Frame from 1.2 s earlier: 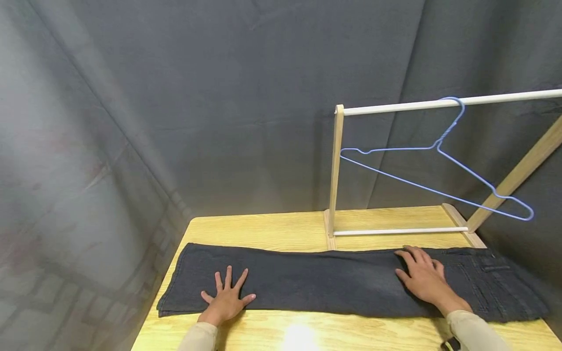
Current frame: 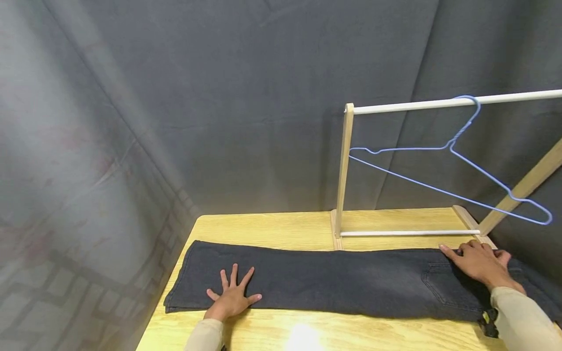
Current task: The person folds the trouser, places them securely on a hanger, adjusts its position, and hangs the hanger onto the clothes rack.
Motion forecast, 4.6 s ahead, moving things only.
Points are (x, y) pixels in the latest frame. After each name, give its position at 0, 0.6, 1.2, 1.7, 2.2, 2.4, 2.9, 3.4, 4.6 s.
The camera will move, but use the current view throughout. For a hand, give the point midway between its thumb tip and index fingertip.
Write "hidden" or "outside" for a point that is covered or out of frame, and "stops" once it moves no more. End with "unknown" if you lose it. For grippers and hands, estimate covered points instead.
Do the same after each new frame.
right hand: (460, 252) (426, 253) (442, 257) unknown

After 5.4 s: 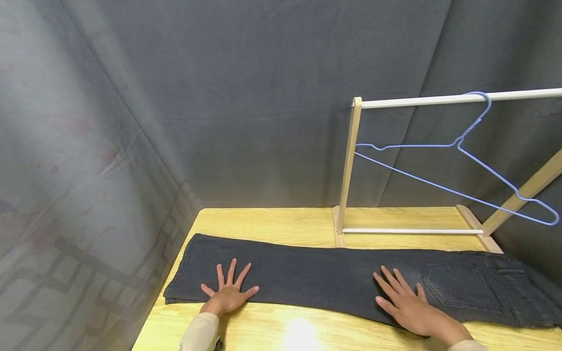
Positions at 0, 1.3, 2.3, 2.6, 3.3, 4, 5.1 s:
left hand: (255, 279) (171, 278) (289, 269) (258, 259) (217, 259) (266, 276) (267, 277)

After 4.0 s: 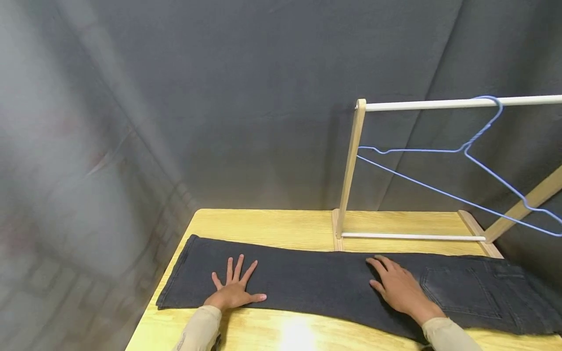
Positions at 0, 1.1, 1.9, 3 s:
right hand: (373, 274) (359, 255) (314, 277) unknown

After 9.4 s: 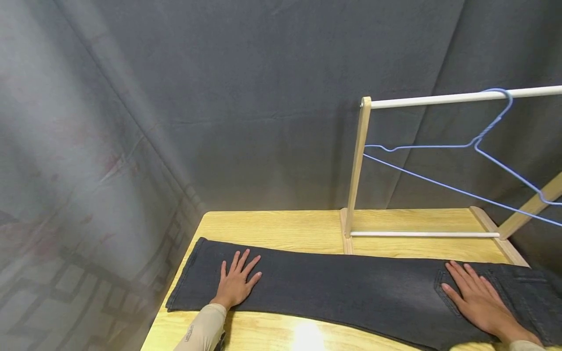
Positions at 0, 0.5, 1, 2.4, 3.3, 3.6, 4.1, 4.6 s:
left hand: (261, 269) (217, 270) (272, 270) (254, 273) (292, 290) stops
right hand: (453, 275) (452, 276) (452, 277) (452, 277) (430, 280) (337, 288) (322, 296) (366, 291)

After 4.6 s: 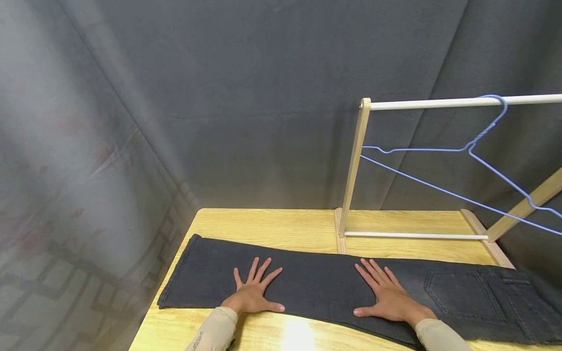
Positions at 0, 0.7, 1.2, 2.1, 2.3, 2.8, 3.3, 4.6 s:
right hand: (359, 290) (437, 274) unknown

